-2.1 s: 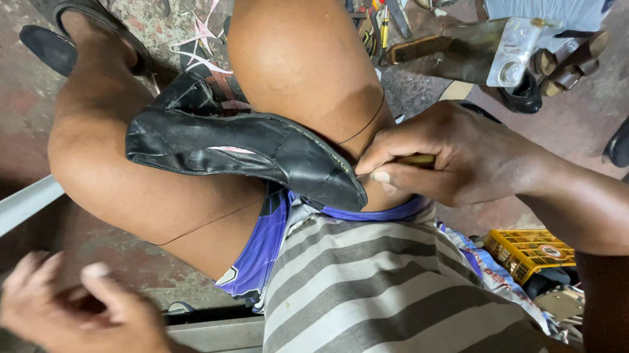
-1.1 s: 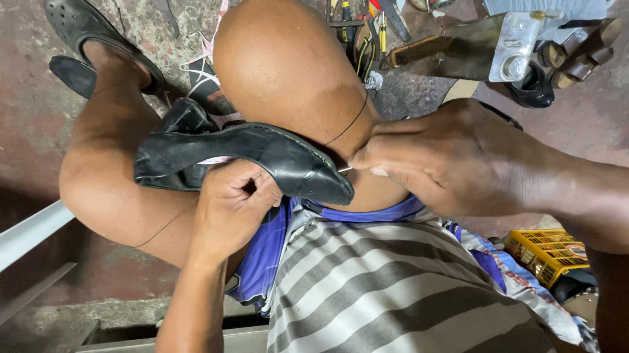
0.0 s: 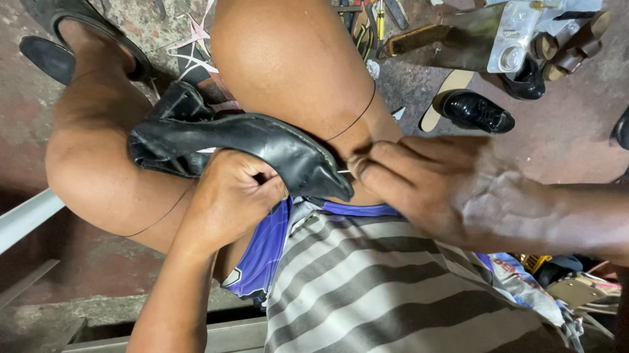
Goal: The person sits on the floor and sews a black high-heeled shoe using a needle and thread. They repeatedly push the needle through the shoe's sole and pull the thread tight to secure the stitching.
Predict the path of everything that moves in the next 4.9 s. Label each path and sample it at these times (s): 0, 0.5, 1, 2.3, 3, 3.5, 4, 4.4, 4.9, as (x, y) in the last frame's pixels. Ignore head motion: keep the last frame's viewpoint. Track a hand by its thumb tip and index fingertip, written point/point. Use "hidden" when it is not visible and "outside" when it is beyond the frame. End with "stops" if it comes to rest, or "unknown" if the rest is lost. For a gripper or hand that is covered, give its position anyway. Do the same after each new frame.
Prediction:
black high-heeled shoe: (241, 137) (246, 142) (241, 137) (242, 146) (245, 147) (265, 136) (244, 132) (244, 132) (263, 142)
wooden-handled sewing awl: (354, 171) (361, 177) (372, 173) (361, 175) (397, 119) (410, 115) (391, 190) (395, 184) (417, 179)
black sewing thread: (167, 214) (162, 218) (171, 210) (164, 216) (367, 158) (368, 165) (366, 195) (366, 201) (391, 196)
left hand: (277, 183)/(276, 190) (290, 182)/(293, 192) (290, 180)/(293, 190) (290, 187)/(281, 191) (253, 185)/(247, 174) (379, 209)/(364, 176) (329, 176)/(323, 152) (333, 188)/(331, 150) (378, 221)/(369, 135)
right hand: (380, 184)/(359, 164) (416, 179)/(377, 170) (386, 193)/(362, 166) (356, 199)/(383, 175) (395, 149)/(444, 131) (385, 178)/(421, 159) (355, 203)/(347, 178) (385, 206)/(385, 208) (374, 218)/(373, 206)

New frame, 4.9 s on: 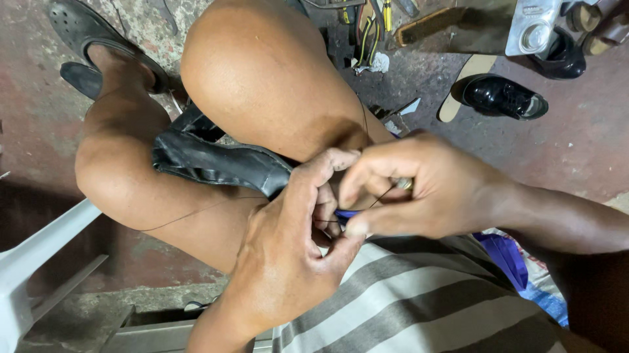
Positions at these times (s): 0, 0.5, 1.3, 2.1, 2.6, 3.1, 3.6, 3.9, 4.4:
black high-heeled shoe: (236, 164) (233, 166) (242, 162) (239, 165) (234, 170) (241, 175) (248, 171) stops
wooden-handled sewing awl: (403, 183) (399, 191) (394, 202) (364, 191) (365, 190) (370, 184) (377, 204) (396, 209) (355, 190)
black sewing thread: (374, 203) (372, 155) (361, 194) (151, 226) (206, 237) (163, 254) (187, 236) stops
left hand: (362, 229)/(341, 147) (367, 235)/(335, 136) (295, 228)/(271, 188) (258, 218)/(252, 205) (147, 250)/(141, 260) (257, 222)/(249, 206) (288, 200)/(270, 211) (288, 202)/(268, 215) (259, 206)/(242, 231)
right hand: (360, 224)/(361, 212) (443, 68)/(450, 25) (377, 228)/(353, 176) (331, 229)/(320, 170) (336, 222)/(324, 166) (344, 215)/(328, 162) (350, 243)/(336, 158) (377, 272)/(349, 170) (321, 229)/(328, 173)

